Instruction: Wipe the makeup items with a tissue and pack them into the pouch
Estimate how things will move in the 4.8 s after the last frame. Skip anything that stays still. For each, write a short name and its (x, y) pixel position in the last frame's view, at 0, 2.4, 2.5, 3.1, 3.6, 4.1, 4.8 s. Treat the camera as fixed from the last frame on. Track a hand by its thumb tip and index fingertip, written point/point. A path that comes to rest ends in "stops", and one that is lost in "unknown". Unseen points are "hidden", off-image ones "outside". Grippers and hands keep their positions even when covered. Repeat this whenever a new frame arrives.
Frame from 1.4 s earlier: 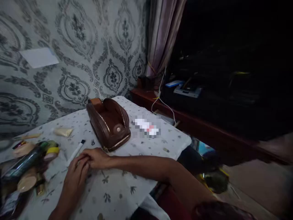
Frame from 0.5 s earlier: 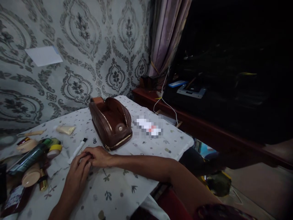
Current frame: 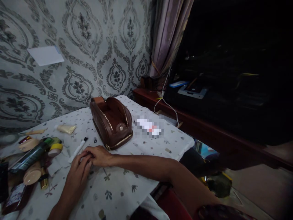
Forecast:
white tissue: (60, 162) (60, 162) (60, 162) (60, 162) (60, 162) (49, 172) (43, 177)
green bottle: (30, 157) hidden (37, 148) (42, 145) (38, 148) (47, 138) (52, 129)
beige cosmetic tube: (32, 175) (32, 175) (32, 175) (32, 175) (32, 175) (48, 157) (49, 159)
right hand: (89, 160)/(82, 156) (87, 159)/(82, 158) (87, 158)/(83, 158) (86, 158)/(80, 161) (63, 164)/(62, 165) (56, 171)/(55, 177) (53, 170)/(49, 175)

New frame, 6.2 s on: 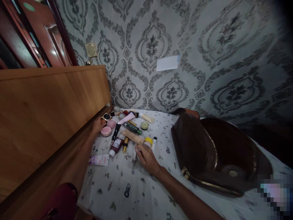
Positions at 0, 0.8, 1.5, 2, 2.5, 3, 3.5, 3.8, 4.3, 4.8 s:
red jar with rose-gold lid: hidden (116, 144) (127, 159) (129, 156) (124, 150) (120, 145) (120, 145) (123, 149) (125, 151) hidden
white tissue: (136, 154) (135, 157) (137, 162) (141, 178) (147, 186) (142, 186) (152, 181) (152, 182) (154, 181) (154, 175)
slim mauve lip gloss: hidden hidden hidden (141, 157) (144, 163) (145, 164) (144, 161) (144, 162) (148, 166) hidden
pink and purple printed tube: (99, 160) (99, 160) (99, 153) (91, 149) stops
right hand: (136, 149)/(135, 153) (133, 151)/(132, 154) (136, 156)/(136, 160) (142, 166)/(141, 170) (142, 172)/(141, 176) (138, 181)/(136, 181) (145, 169)/(150, 163) (146, 169)/(151, 166) (145, 163)/(150, 165) (152, 158)/(155, 165)

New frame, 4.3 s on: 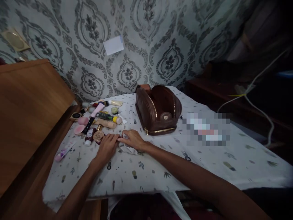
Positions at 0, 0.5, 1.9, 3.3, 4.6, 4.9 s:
red jar with rose-gold lid: (98, 137) hidden (121, 141) hidden (131, 140) (131, 145)
white tissue: (128, 148) (125, 144) (116, 132) (131, 135) (124, 131) (129, 136)
left hand: (118, 141)/(120, 137) (115, 136)/(112, 124) (119, 135)/(116, 130) (130, 139)/(128, 128) (121, 137)/(120, 134) (129, 141)/(126, 130)
right hand: (118, 138)/(123, 138) (120, 132)/(124, 136) (115, 148)/(115, 134) (123, 145)/(120, 136) (126, 152)/(128, 140) (125, 148)/(122, 141)

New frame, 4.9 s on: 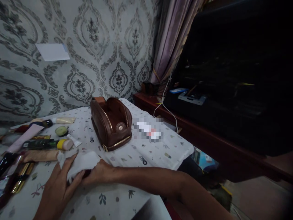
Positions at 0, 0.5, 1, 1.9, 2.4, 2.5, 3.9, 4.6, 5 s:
red jar with rose-gold lid: (86, 174) (79, 177) (72, 179) (85, 171) (73, 165) (75, 161) (76, 179) stops
white tissue: (81, 162) (71, 167) (60, 183) (75, 173) (64, 169) (68, 171) (63, 165) (74, 174) (65, 173)
left hand: (81, 169)/(77, 155) (76, 166)/(77, 161) (65, 159)/(63, 176) (70, 167)/(80, 154) (60, 161)/(66, 152) (62, 162)/(71, 154) (64, 164)/(72, 158) (80, 174)/(75, 157) (66, 162)/(76, 158)
right hand: (75, 185)/(71, 173) (74, 194)/(72, 155) (71, 200)/(70, 154) (77, 183)/(72, 171) (69, 180)/(72, 159) (71, 175)/(73, 157) (72, 168)/(74, 160) (76, 159)/(74, 160) (71, 168)/(75, 158)

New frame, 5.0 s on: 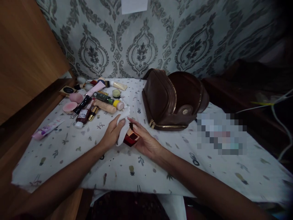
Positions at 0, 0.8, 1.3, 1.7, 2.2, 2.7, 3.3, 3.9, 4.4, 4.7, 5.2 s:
red jar with rose-gold lid: (131, 136) (130, 137) (132, 124) (133, 125) (128, 129) (131, 133) (135, 125) (134, 123) (134, 122) (131, 121) (137, 119)
white tissue: (123, 126) (123, 125) (125, 125) (126, 127) (119, 118) (124, 130) (126, 122) (129, 122) (126, 119) (120, 119) (128, 137)
left hand: (127, 119)/(130, 119) (121, 117)/(121, 112) (123, 117)/(127, 118) (125, 119)/(127, 117) (119, 117)/(121, 109) (123, 121)/(132, 118) (137, 138)/(129, 114) (130, 128)/(135, 115) (133, 129)/(128, 109) (133, 126)/(134, 121) (134, 126)/(133, 137)
right hand: (133, 125)/(130, 119) (131, 123)/(128, 124) (134, 121)/(132, 120) (133, 121)/(132, 121) (131, 122)/(126, 123) (131, 130)/(127, 128) (141, 114)/(128, 121) (139, 114)/(133, 121) (140, 115)/(133, 122) (138, 119)/(134, 118) (131, 124)/(138, 113)

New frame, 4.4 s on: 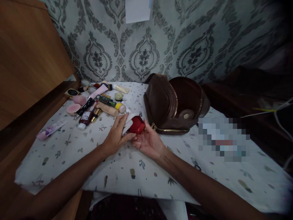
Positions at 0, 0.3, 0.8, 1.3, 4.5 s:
white tissue: (129, 122) (123, 122) (130, 140) (131, 140) hidden
left hand: (135, 132)/(130, 112) (135, 129)/(136, 124) (136, 129)/(135, 140) (136, 138)/(135, 142) (138, 114)/(132, 125)
right hand: (142, 118)/(135, 125) (140, 122)/(136, 121) (133, 126)/(140, 117) (133, 128)/(139, 115) (129, 141)/(138, 117)

